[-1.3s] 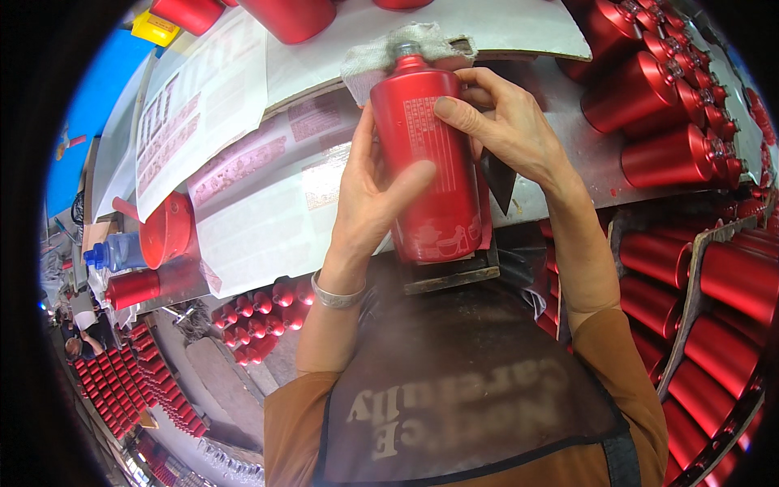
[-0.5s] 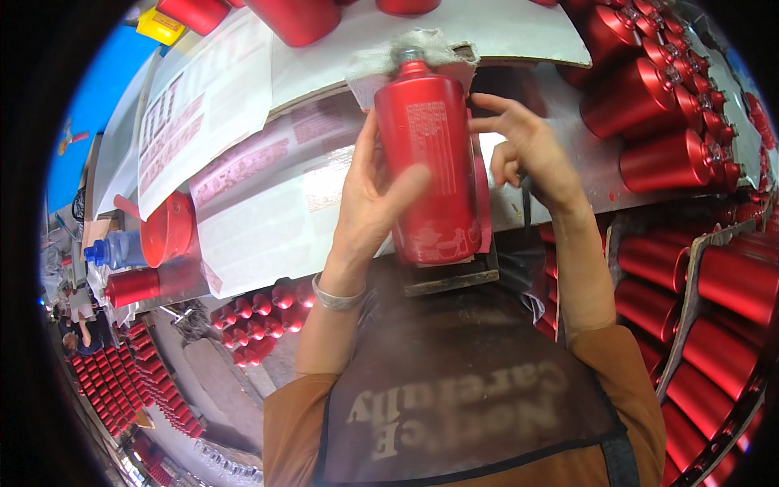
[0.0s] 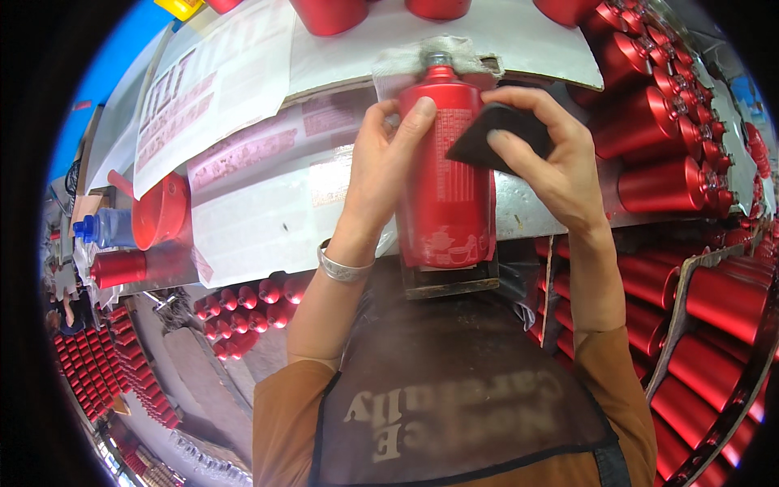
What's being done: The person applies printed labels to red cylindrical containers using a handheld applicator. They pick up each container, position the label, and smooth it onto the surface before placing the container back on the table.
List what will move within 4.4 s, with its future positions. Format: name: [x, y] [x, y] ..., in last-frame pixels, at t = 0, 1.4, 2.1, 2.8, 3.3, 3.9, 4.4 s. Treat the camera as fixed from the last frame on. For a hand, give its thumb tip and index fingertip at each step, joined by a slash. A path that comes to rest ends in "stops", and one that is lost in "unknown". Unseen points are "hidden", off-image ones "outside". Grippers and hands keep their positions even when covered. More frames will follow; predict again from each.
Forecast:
red bottle with fine-print label: [444, 170] [454, 177] [454, 177] [451, 169] [440, 162] [416, 233] [284, 338]
black handheld squeegee: [497, 138] [485, 126] [433, 117] [527, 220] [535, 213] [556, 206] [549, 173]
left hand: [423, 101]/[405, 106] [361, 138]/[372, 128] [390, 181]/[368, 137] [487, 263]/[395, 150] [423, 64]/[413, 33] [354, 219]/[336, 200] [249, 339]/[250, 348]
right hand: [499, 132]/[495, 95] [494, 158]/[490, 133] [452, 94]/[444, 71] [528, 153]/[498, 170] [536, 152]/[509, 152] [555, 148]/[529, 146] [543, 119]/[514, 117]

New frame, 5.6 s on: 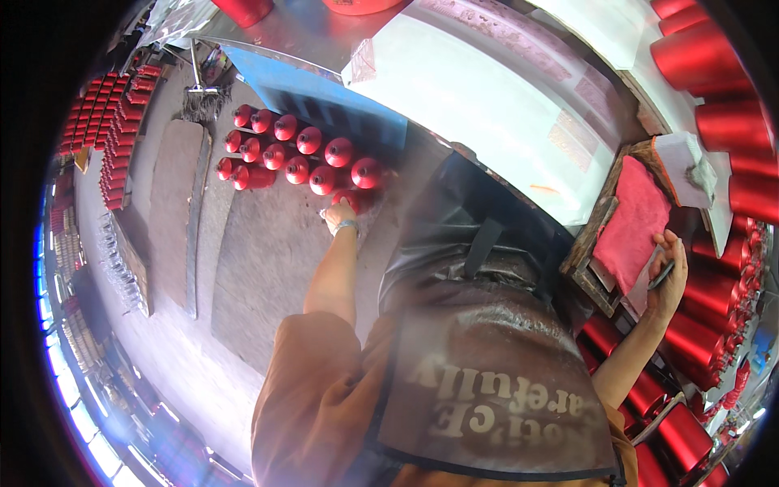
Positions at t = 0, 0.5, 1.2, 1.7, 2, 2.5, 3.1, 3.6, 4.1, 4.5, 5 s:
red cylindrical bottle: [735, 125] [735, 125] [741, 128] [749, 221] [639, 213] [647, 216] [660, 223] stops
black handheld squeegee: [661, 275] [658, 274] [767, 157] [775, 286] [698, 218] [642, 287] hidden hidden hidden hidden hidden
left hand: [345, 198]/[339, 207] [345, 192]/[335, 207] [468, 50]/[474, 33] [693, 227]/[712, 145] [685, 208]/[670, 179] [669, 231]/[659, 167] [550, 114]/[544, 89] [541, 121]/[547, 99] outside outside [616, 26]/[593, 5]

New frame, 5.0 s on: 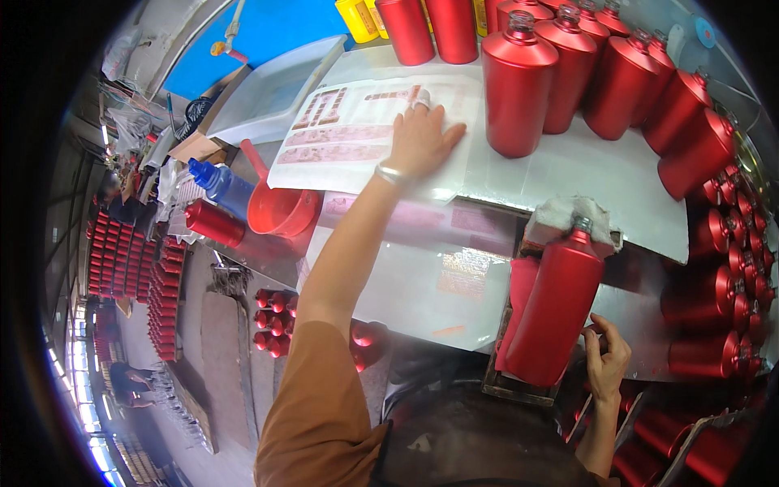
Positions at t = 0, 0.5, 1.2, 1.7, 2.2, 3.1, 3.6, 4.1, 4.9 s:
black handheld squeegee: hidden hidden hidden hidden hidden [586, 338] [580, 334] [579, 335] [568, 381]
gold-lettered label decal: [389, 95] [408, 126] [440, 183] [416, 169] [533, 196] [579, 308] [575, 306] [574, 308] [566, 300]
left hand: [460, 131]/[438, 122] [438, 100]/[417, 89] [437, 208]/[437, 163] [426, 196]/[431, 177] [507, 196]/[516, 197] [547, 337]/[569, 304] [560, 325]/[580, 269] [557, 324]/[578, 269] [537, 320]/[528, 261]
right hand: [590, 332]/[595, 317] [586, 342]/[593, 325] [580, 342]/[585, 326] [580, 345]/[586, 328] [591, 345]/[596, 327] [597, 280]/[599, 258] [581, 271]/[594, 249] [579, 271]/[597, 247] [570, 330]/[582, 299]

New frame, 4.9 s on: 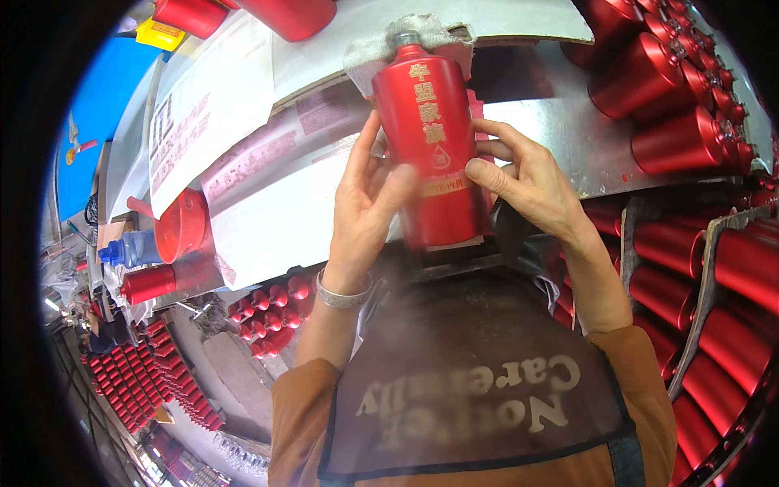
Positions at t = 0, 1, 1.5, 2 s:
black handheld squeegee: [508, 225] [503, 228] [523, 158] [516, 159]
left hand: [413, 170]/[378, 117] [423, 180]/[378, 119] [442, 153]/[419, 78] [442, 157]/[419, 83]
right hand: [466, 162]/[475, 126] [465, 169]/[472, 125] [537, 110]/[500, 130] [532, 113]/[497, 128]

